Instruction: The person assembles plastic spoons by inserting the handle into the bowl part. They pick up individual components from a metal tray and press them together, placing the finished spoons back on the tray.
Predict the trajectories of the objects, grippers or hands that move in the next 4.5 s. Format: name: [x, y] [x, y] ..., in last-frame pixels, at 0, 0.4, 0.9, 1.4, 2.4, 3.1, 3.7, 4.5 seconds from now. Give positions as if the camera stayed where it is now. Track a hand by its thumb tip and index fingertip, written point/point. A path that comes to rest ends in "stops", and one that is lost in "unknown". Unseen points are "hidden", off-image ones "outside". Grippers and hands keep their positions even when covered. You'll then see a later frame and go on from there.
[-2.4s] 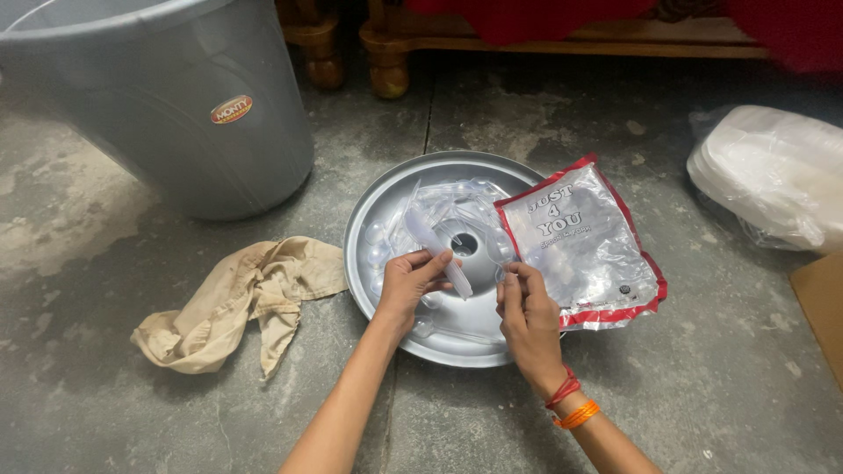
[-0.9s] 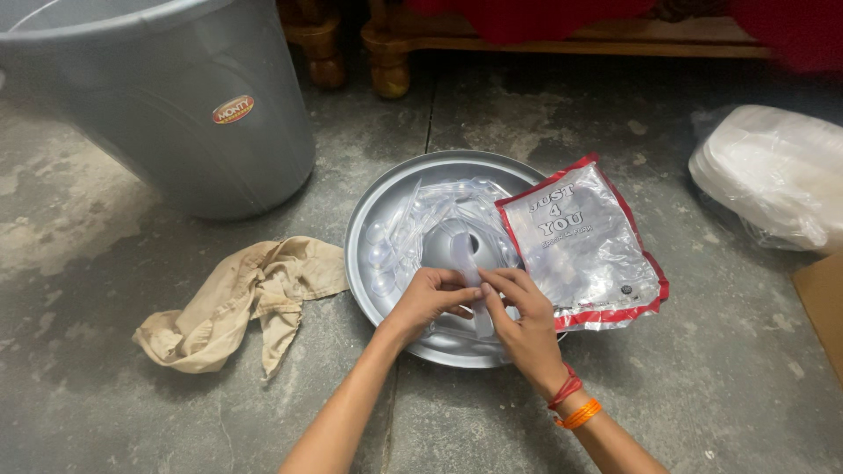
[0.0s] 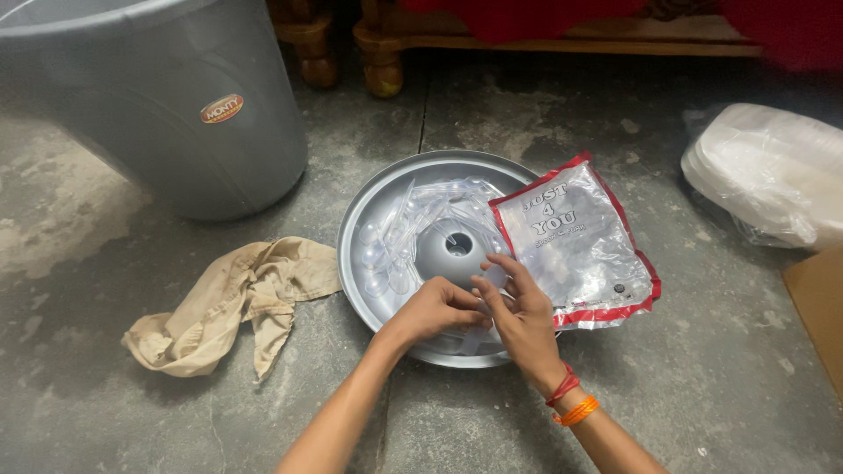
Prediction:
stack of clear plastic spoons: [479, 316] [483, 311] [486, 301] [481, 302] [483, 309] [472, 293] [411, 261] [431, 255]
clear plastic spoon: hidden hidden hidden hidden hidden hidden [447, 335] [495, 262]
left hand: [480, 321]/[485, 318] [483, 317]/[488, 316] [484, 317]/[487, 312] [483, 313]/[489, 314] [484, 324]/[490, 322] [476, 303]/[484, 301] [409, 252]/[413, 247] [440, 260]/[444, 257]
right hand: [481, 288]/[488, 255] [482, 288]/[487, 257] [495, 284]/[497, 256] [507, 279]/[499, 255] [504, 281]/[504, 263] [506, 277]/[509, 258] [456, 336]/[461, 326] [499, 280]/[499, 275]

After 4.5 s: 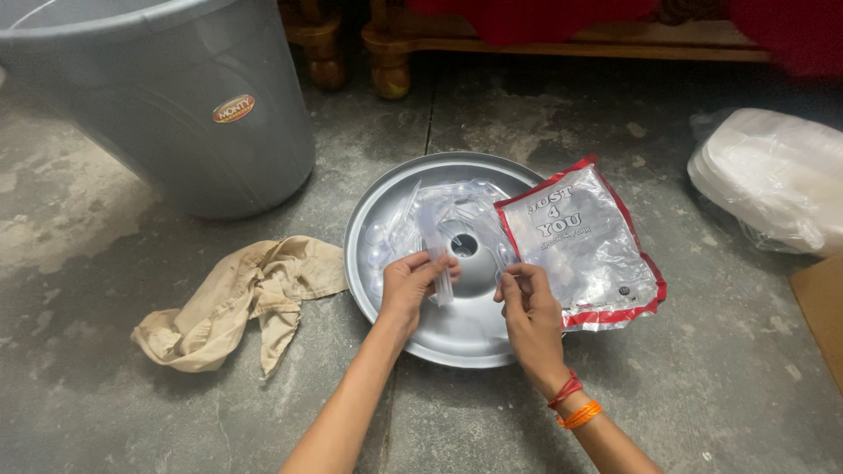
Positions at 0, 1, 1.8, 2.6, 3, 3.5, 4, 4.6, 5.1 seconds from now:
stack of clear plastic spoons: [436, 253] [460, 269] [463, 271] [444, 259] [445, 259] [448, 261] [450, 263] [454, 266] [460, 270]
left hand: [445, 258]/[449, 255] [467, 275]/[473, 276] [470, 280]/[473, 277] [453, 263]/[459, 262] [455, 262]/[461, 263] [457, 265]/[462, 264] [458, 266]/[463, 265] [463, 270]/[469, 269] [466, 274]/[470, 272]
right hand: [504, 279]/[504, 273] [499, 281]/[497, 275] [474, 295]/[475, 270] [490, 301]/[493, 273] [488, 290]/[510, 253] [489, 289]/[500, 261] [487, 290]/[492, 280] [490, 289]/[498, 276] [470, 302]/[472, 274]

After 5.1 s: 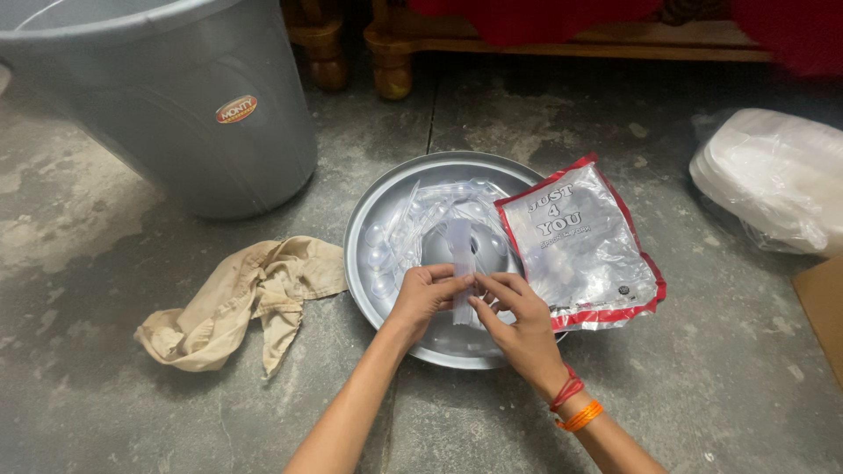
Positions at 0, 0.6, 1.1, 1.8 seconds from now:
stack of clear plastic spoons: [462, 273] [451, 263] [446, 262] [467, 277]
clear plastic spoon: hidden [485, 271] [483, 286] [502, 278]
left hand: [468, 277]/[473, 275] [459, 266]/[463, 261] [457, 265]/[460, 259] [475, 283]/[481, 278]
right hand: [472, 304]/[474, 277] [502, 293]/[502, 272] [488, 312]/[490, 280] [515, 278]/[519, 263]

